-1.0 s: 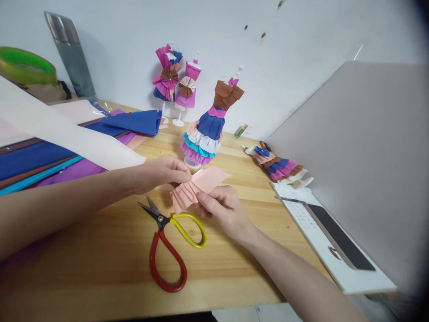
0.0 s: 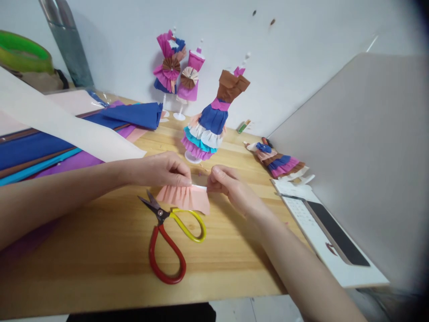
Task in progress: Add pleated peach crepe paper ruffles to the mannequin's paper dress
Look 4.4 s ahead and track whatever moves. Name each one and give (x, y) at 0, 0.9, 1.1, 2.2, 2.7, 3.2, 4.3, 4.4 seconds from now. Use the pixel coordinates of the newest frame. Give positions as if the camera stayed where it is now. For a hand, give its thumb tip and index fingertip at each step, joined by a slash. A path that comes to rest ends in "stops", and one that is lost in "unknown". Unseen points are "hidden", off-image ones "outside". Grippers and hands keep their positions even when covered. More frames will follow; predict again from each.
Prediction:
pleated peach crepe paper ruffle: (184, 198) (196, 195) (199, 193) (200, 209) (211, 164) (208, 156) (210, 163) (210, 162)
white double-sided tape roll: (199, 182) (198, 177) (198, 176) (192, 191) (215, 146) (206, 139) (212, 146) (212, 146)
left hand: (189, 186)/(180, 193) (194, 174)/(179, 193) (194, 174)/(173, 189) (199, 185)/(178, 203) (213, 144)/(180, 147) (214, 97)/(200, 148) (207, 146)/(187, 150) (207, 145)/(188, 151)
right hand: (209, 167)/(213, 184) (210, 184)/(205, 187) (211, 179)/(206, 184) (214, 184)/(204, 190) (227, 153)/(216, 154) (233, 135)/(229, 148) (222, 163)/(226, 170) (222, 162)/(225, 169)

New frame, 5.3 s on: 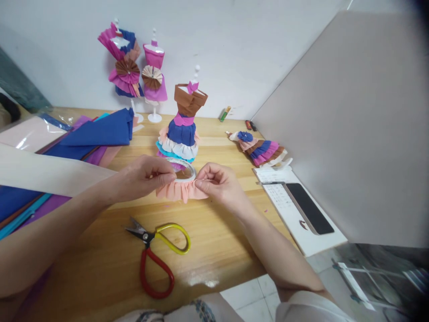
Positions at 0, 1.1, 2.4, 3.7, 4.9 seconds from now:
pleated peach crepe paper ruffle: (181, 191) (180, 194) (173, 190) (176, 200) (177, 197)
white double-sided tape roll: (180, 170) (182, 177) (181, 174) (183, 179) (184, 179)
right hand: (191, 183)/(200, 182) (192, 184)/(190, 184) (201, 206)/(188, 205) (197, 196)/(192, 196) (198, 189)/(189, 182)

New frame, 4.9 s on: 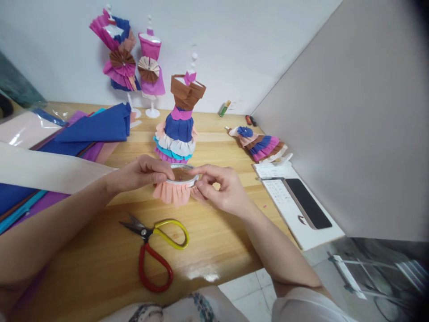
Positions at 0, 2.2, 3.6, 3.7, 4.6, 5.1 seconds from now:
pleated peach crepe paper ruffle: (174, 193) hidden (145, 268) (144, 257) (165, 258) (171, 231)
white double-sided tape roll: (182, 174) hidden (163, 220) (167, 211) (185, 218) (187, 201)
red and yellow handled scissors: (156, 245) (156, 245) (191, 214) (217, 220) (216, 216) (228, 204)
right hand: (196, 184)/(187, 178) (210, 162)/(215, 163) (201, 228)/(192, 219) (216, 218)/(209, 209) (221, 222)/(198, 211) (217, 204)/(216, 190)

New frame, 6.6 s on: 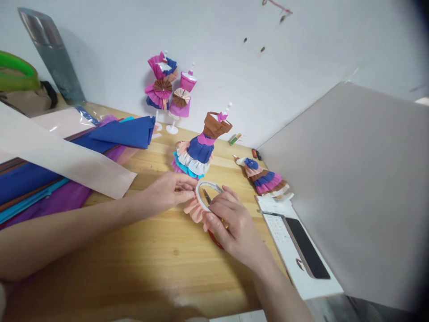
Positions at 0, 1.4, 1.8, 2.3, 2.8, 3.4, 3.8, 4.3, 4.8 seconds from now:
pleated peach crepe paper ruffle: (196, 212) (192, 206) (192, 203) (192, 203) (198, 207) (196, 196) (201, 164) (197, 161) (196, 159)
white double-sided tape roll: (210, 196) (211, 193) (211, 195) (209, 194) (195, 212) (217, 195) (230, 162) (227, 158) (226, 157)
left hand: (196, 195)/(203, 194) (196, 197)/(191, 197) (194, 184)/(194, 191) (195, 196)/(187, 196) (188, 193)/(184, 193) (184, 180)/(177, 180) (193, 157)/(187, 158) (189, 149)/(182, 150) (189, 148)/(182, 150)
right hand: (209, 212)/(210, 229) (206, 207)/(208, 219) (207, 204)/(203, 209) (205, 202)/(205, 212) (218, 195)/(205, 214) (220, 195)/(220, 204) (228, 165)/(227, 171) (225, 161)/(225, 168) (222, 159)/(223, 166)

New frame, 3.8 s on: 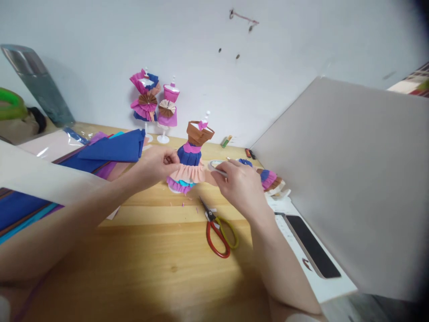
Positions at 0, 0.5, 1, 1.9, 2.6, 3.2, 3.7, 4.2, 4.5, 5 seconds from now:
white double-sided tape roll: (219, 168) (215, 164) (215, 163) (215, 171) (215, 165) stops
left hand: (180, 167)/(174, 169) (175, 160)/(169, 162) (176, 159)/(169, 161) (172, 158)/(170, 161) (172, 157)/(172, 160) (171, 155)/(173, 158) (171, 154)/(175, 158) (172, 155)/(173, 160) (171, 154)/(174, 160) (174, 150)/(173, 154)
right hand: (217, 171)/(218, 177) (213, 168)/(214, 175) (211, 166)/(212, 172) (212, 175)/(215, 180) (212, 169)/(215, 175) (210, 167)/(212, 171) (211, 166)/(209, 162) (212, 162)/(216, 128) (213, 161)/(208, 130) (215, 163)/(210, 132)

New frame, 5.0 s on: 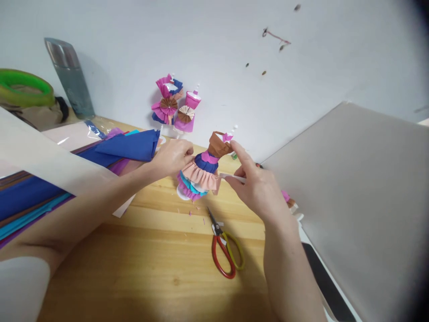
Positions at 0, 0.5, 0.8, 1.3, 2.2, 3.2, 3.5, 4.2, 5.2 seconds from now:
pleated peach crepe paper ruffle: (200, 176) (200, 176) (202, 178) (200, 179) (198, 197) (196, 202) (199, 198) (201, 195) (207, 185)
white double-sided tape roll: (233, 178) (231, 178) (234, 177) (232, 184) (230, 219) (217, 226) (225, 231) (225, 227) (212, 220)
mannequin in brown-topped tiered paper dress: (207, 163) (207, 163) (207, 163) (208, 167) (204, 173) stops
left hand: (190, 156)/(188, 159) (183, 158)/(175, 168) (199, 162)/(195, 148) (215, 162)/(215, 157) (209, 170)/(211, 166) (197, 150)/(196, 146) (199, 242)/(175, 253) (221, 279)/(217, 273) (213, 228)/(201, 242)
right hand: (233, 175)/(232, 144) (233, 175)/(232, 144) (233, 174)/(231, 142) (229, 182)/(234, 144) (215, 195)/(229, 152) (230, 211)/(216, 188) (238, 208)/(226, 203) (239, 204)/(230, 214) (225, 228)/(226, 222)

